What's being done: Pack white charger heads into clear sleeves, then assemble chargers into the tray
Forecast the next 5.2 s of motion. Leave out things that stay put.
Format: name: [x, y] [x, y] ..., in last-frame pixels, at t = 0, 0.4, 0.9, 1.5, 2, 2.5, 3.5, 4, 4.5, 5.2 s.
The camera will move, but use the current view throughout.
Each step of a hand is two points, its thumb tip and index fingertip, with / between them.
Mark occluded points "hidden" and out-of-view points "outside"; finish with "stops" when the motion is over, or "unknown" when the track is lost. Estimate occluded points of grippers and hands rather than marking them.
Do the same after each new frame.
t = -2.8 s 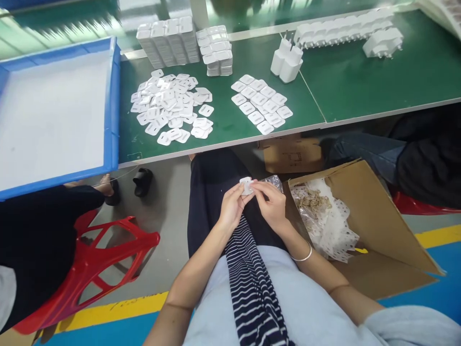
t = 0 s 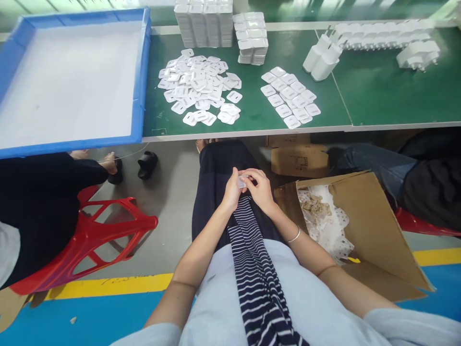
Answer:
small stack of white charger faceplates: [241, 183] [241, 182] [245, 181] [247, 183] [246, 187] [241, 190] [233, 182] [229, 157] [220, 136] [210, 133]
left hand: [237, 164]/[249, 175] [235, 167]/[242, 175] [245, 173]/[248, 171] [244, 178]/[250, 174] [248, 189]/[251, 175] [238, 190]/[248, 183] [228, 182]/[242, 177] [191, 120]/[190, 113] [194, 128]/[190, 119] [191, 124]/[185, 122]
right hand: [243, 178]/[241, 177] [245, 178]/[240, 179] [247, 178]/[242, 176] [247, 188]/[250, 186] [244, 195]/[243, 182] [243, 194]/[233, 185] [236, 185]/[225, 179] [229, 168]/[224, 152] [220, 146]/[212, 133] [210, 139]/[204, 130]

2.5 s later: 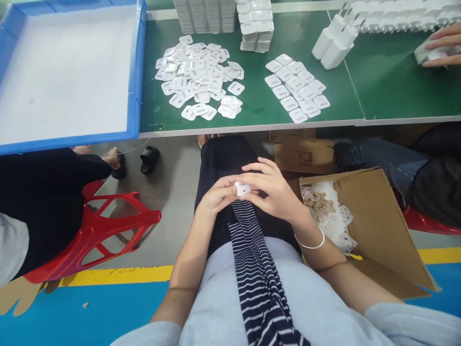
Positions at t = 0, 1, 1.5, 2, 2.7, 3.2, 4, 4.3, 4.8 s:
small stack of white charger faceplates: [243, 188] [235, 181] [230, 154] [221, 132] [210, 128] [207, 119] [221, 133] [221, 135] [226, 135]
white charger faceplate: [189, 112] [189, 112] [189, 112] [187, 114] [185, 112] [191, 117] [205, 130] [208, 136] [214, 142]
left hand: [239, 188]/[250, 181] [229, 181]/[243, 175] [190, 115]/[189, 108] [194, 123]/[189, 113] [190, 119]/[184, 117] [203, 120]/[186, 126] [216, 130]/[215, 135] [214, 135]/[208, 142] [214, 137]/[223, 130]
right hand: [244, 193]/[234, 184] [237, 184]/[226, 178] [230, 166]/[225, 149] [220, 142]/[213, 129] [210, 135]/[204, 126] [205, 129]/[198, 113] [222, 143]/[214, 127] [221, 145]/[213, 127] [225, 150]/[218, 126]

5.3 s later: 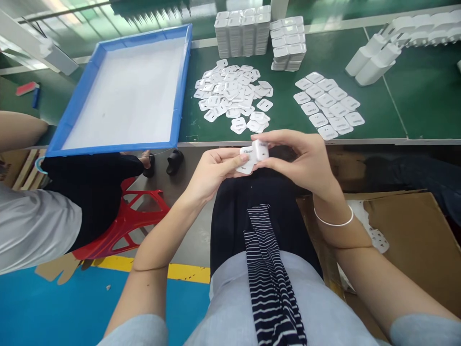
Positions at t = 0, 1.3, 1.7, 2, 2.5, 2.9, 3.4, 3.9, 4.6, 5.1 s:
small stack of white charger faceplates: [261, 150] [268, 136] [265, 135] [264, 137] [254, 146] [249, 163] [249, 176] [246, 180] [265, 147] [284, 115]
white charger faceplate: [238, 127] [238, 127] [238, 129] [238, 133] [238, 146] [240, 168] [247, 186] hidden hidden hidden
left hand: [251, 156]/[255, 155] [236, 136]/[243, 120] [233, 141]/[241, 139] [236, 140]/[241, 140] [231, 151]/[240, 147] [239, 175]/[246, 169] [250, 192]/[251, 176] [248, 190]/[242, 164] [258, 197]/[269, 180] [265, 135]/[246, 105]
right hand: [258, 163]/[254, 142] [264, 149]/[267, 129] [260, 149]/[263, 131] [259, 149]/[262, 134] [247, 154]/[250, 145] [246, 171]/[248, 159] [248, 183]/[246, 172] [248, 186]/[243, 179] [256, 191]/[249, 189] [274, 131]/[280, 125]

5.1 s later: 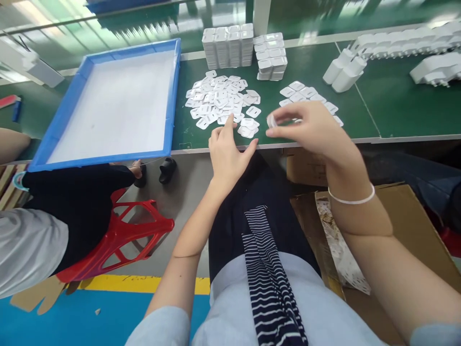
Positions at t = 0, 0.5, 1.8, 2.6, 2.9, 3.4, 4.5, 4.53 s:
small stack of white charger faceplates: [272, 121] hidden hidden [249, 124] [249, 124] [248, 125] [251, 153] [252, 153]
small bunch of white charger faceplates: [249, 127] [249, 127] [249, 127] [247, 131] [247, 131] [247, 132] [247, 163] [248, 163]
left hand: [256, 139]/[236, 113] [254, 129]/[238, 104] [254, 131]/[248, 116] [248, 146]/[244, 112] [244, 146]/[242, 113] [246, 145]/[238, 116] [247, 147]/[264, 146] [247, 147]/[264, 147]

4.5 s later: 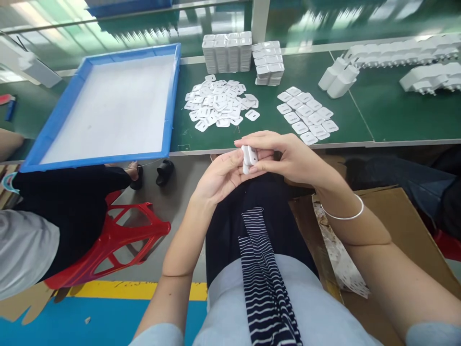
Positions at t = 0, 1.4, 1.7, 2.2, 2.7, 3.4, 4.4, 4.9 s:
small stack of white charger faceplates: [250, 156] [245, 138] [246, 145] [248, 154] [245, 160] [236, 172] [237, 58] [232, 70]
left hand: [246, 149]/[262, 149] [244, 134]/[256, 138] [248, 145]/[261, 144] [251, 158]/[262, 152] [237, 152]/[255, 158] [219, 161]/[244, 167] [231, 152]/[239, 126] [240, 171]/[245, 152]
right hand: [252, 169]/[234, 148] [246, 148]/[229, 131] [249, 156]/[234, 136] [251, 162]/[240, 150] [247, 167]/[234, 161] [238, 177]/[222, 171] [229, 80]/[240, 63] [217, 76]/[232, 61]

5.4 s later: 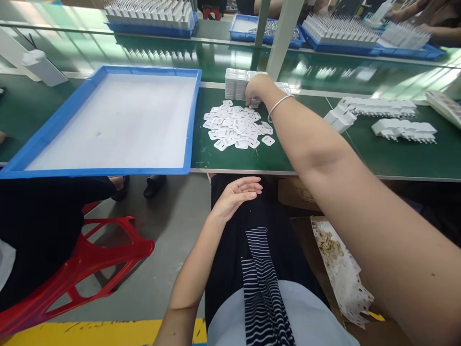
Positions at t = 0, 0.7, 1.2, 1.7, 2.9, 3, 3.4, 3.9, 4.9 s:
sheet of white charger faceplates: [322, 143] [322, 143] [322, 143] [324, 141] [300, 196] [300, 200] [294, 193] [294, 198] [294, 209]
left hand: [257, 196]/[259, 180] [250, 193]/[251, 180] [246, 194]/[247, 185] [244, 193]/[245, 186] [283, 188]/[281, 174] [283, 189]/[282, 177] [283, 193]/[274, 173] [284, 194]/[278, 181] [281, 187]/[279, 185]

